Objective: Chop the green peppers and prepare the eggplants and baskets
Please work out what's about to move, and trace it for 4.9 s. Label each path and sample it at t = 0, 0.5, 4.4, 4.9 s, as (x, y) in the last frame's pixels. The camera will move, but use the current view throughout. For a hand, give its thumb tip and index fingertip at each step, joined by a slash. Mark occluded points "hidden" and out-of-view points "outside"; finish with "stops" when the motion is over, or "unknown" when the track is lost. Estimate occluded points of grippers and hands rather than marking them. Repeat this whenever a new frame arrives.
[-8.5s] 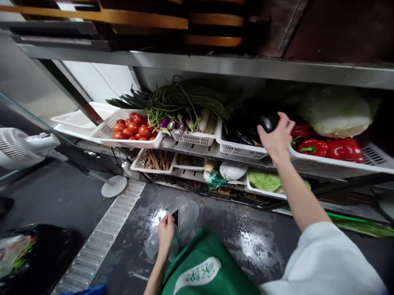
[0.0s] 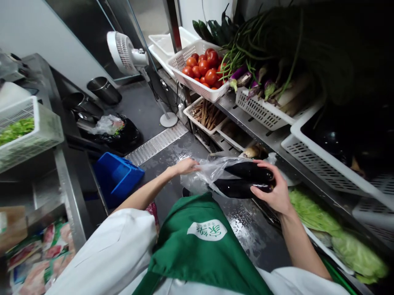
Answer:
clear plastic bag: (206, 175) (227, 164) (99, 121) (100, 123)
left hand: (203, 171)/(200, 170) (224, 152)/(227, 150) (81, 105)/(85, 107) (61, 96)/(62, 94)
right hand: (248, 186)/(257, 167) (245, 193)/(250, 175) unknown

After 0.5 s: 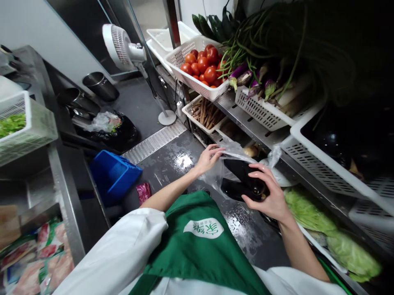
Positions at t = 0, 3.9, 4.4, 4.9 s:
clear plastic bag: (225, 164) (94, 118) stops
left hand: (222, 153)/(225, 150) (75, 101)/(79, 103) (54, 90)/(55, 89) (23, 95)/(24, 96)

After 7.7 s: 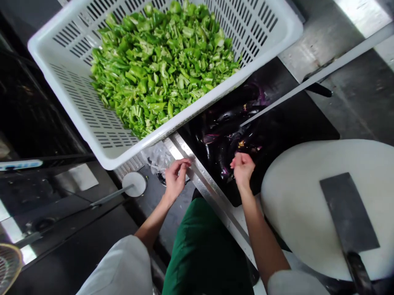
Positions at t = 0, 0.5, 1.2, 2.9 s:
left hand: (187, 162)/(190, 161) (158, 177)/(155, 173) (229, 144)/(219, 131) (252, 146)/(242, 127)
right hand: (233, 152)/(232, 157) (216, 155)/(228, 145) (232, 160)/(244, 151) (286, 96)/(269, 99)

